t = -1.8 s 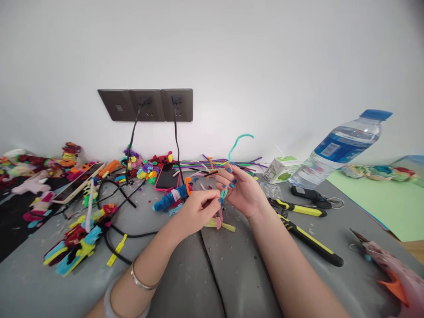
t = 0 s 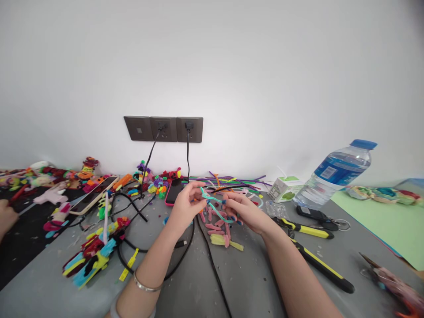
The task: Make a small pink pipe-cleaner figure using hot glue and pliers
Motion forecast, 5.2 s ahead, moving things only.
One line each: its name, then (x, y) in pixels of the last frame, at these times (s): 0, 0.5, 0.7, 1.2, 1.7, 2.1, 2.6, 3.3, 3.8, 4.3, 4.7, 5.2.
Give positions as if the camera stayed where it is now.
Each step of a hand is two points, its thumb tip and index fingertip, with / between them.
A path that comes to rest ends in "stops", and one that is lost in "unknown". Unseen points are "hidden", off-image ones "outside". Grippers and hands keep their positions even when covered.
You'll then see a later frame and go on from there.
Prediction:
teal pipe cleaner: (213, 203) (212, 204) (106, 142) hidden hidden hidden hidden hidden hidden hidden hidden hidden
dark pipe cleaner: (225, 188) (210, 190) (212, 193) (215, 191) (221, 190) (222, 190) (216, 193) (217, 193) (218, 193) (216, 192) (217, 193) (220, 192)
long pale pink pipe cleaner: (107, 217) (107, 217) (107, 217) (107, 217) (107, 217) (107, 217) (107, 217) (107, 224) (123, 221) (86, 189) (91, 199) (91, 199)
left hand: (208, 201)/(206, 188) (176, 179)/(175, 181) (126, 171)/(124, 169) (174, 182)/(181, 184) (207, 198)/(213, 195) (212, 210)/(220, 206) (213, 218)/(221, 215) (136, 190)/(133, 182) (118, 187)/(124, 182) (84, 192)/(87, 180) (97, 182)/(102, 171) (222, 230)/(231, 222)
right hand: (221, 202)/(227, 209) (225, 194)/(215, 194) (228, 191)/(218, 191) (228, 190)/(222, 192) (233, 186)/(229, 188) (232, 186)/(229, 188) (224, 192)/(222, 194) (224, 192)/(223, 194) (224, 192)/(223, 193) (222, 193)/(222, 193) (223, 194)/(222, 194) (226, 197)/(224, 197)

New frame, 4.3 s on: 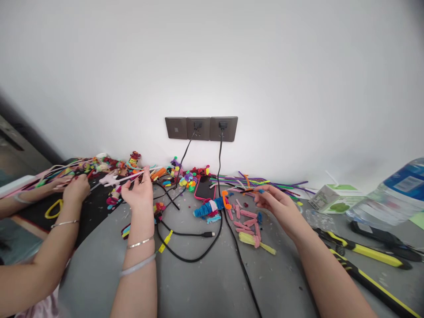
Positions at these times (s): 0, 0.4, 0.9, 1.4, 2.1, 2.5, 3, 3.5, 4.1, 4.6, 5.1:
dark pipe cleaner: (248, 191) (249, 192) (251, 191) (252, 191) (259, 189) (264, 189) stops
yellow and pink pipe-cleaner piece: (246, 238) (246, 238) (246, 238) (248, 246) (253, 212) (249, 209) (245, 203) (243, 199) (232, 191) (237, 193) (244, 208)
small yellow pipe-cleaner piece: (268, 248) (268, 248) (268, 248) (268, 248) (268, 248) (268, 248) (266, 249) (261, 197) (250, 203) stops
short pink pipe-cleaner piece: hidden hidden hidden hidden hidden hidden hidden (251, 213) (251, 213) (250, 210) (262, 196)
left hand: (136, 177)/(137, 167) (146, 170)/(149, 161) (253, 227)/(263, 222) (260, 269)/(257, 248) (255, 209)/(252, 199) (252, 209)/(249, 199) (250, 200)/(244, 193) (247, 194)/(241, 190) (232, 185)/(228, 180) (237, 189)/(232, 181) (248, 213)/(253, 198)
right hand: (256, 191)/(254, 193) (256, 192)/(254, 193) (258, 197)/(255, 197) (261, 195)/(258, 196) (260, 190)/(256, 204) (270, 243)/(265, 239) (274, 248)/(269, 251) (265, 200)/(265, 201) (272, 197)/(268, 176) (253, 211)/(251, 213) (259, 193)/(257, 194)

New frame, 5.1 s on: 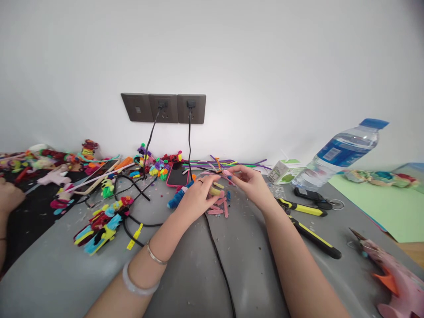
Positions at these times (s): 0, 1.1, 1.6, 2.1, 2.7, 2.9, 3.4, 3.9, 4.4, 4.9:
short pink pipe-cleaner piece: (228, 177) (243, 221) (239, 216) (229, 191) (226, 186) (230, 190) (234, 190) (232, 189) (214, 176) (213, 178)
pink hot glue gun: (397, 276) (397, 276) hidden hidden (260, 174) (253, 177) (255, 177) (259, 176) (264, 178) (258, 182)
left hand: (218, 194)/(221, 180) (239, 221)/(236, 223) (241, 217)/(246, 220) (227, 193)/(231, 189) (227, 189)/(221, 188) (233, 192)/(224, 195) (235, 194)/(233, 187) (229, 191)/(225, 188) (211, 178)/(209, 176) (215, 181)/(214, 179)

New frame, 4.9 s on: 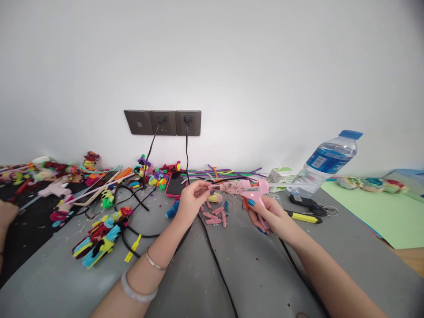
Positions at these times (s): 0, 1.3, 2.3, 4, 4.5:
short pink pipe-cleaner piece: (209, 187) (210, 185) (210, 182) (204, 182) (204, 180)
pink hot glue gun: (252, 190) (254, 188) (256, 188) (390, 267) (396, 278)
left hand: (212, 190)/(211, 188) (210, 188)/(209, 187) (207, 187)/(206, 184) (204, 186)/(202, 183) (202, 183)/(200, 182)
right hand: (247, 200)/(252, 219) (247, 197)/(263, 224) (250, 196)/(265, 223) (308, 251)/(315, 266) (223, 215)/(228, 217)

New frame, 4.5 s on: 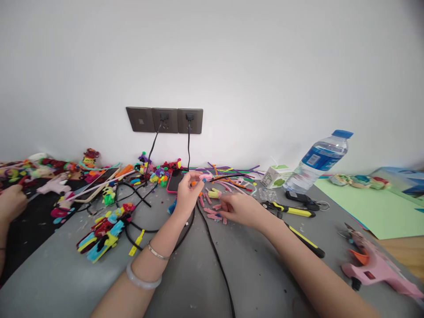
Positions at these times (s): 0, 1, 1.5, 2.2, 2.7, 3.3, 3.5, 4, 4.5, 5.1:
short pink pipe-cleaner piece: (206, 177) (210, 180) (218, 187) (221, 192) stops
short pink pipe-cleaner piece: (225, 217) (239, 187) (234, 184) (230, 189) (226, 192) stops
left hand: (204, 180)/(201, 178) (210, 183)/(207, 181) (219, 191)/(215, 189) (222, 193)/(220, 193) (223, 195)/(221, 193) (221, 195)/(222, 194) (222, 194)/(222, 194) (221, 196)/(221, 195) (223, 196)/(222, 195) (224, 192)/(221, 191)
right hand: (223, 211)/(228, 212) (241, 192)/(239, 191) (233, 188)/(232, 188) (230, 193)/(231, 196) (228, 196)/(229, 199) (227, 197)/(228, 201) (226, 198)/(228, 201) (226, 199)/(226, 202) (227, 198)/(227, 202) (229, 195)/(229, 194)

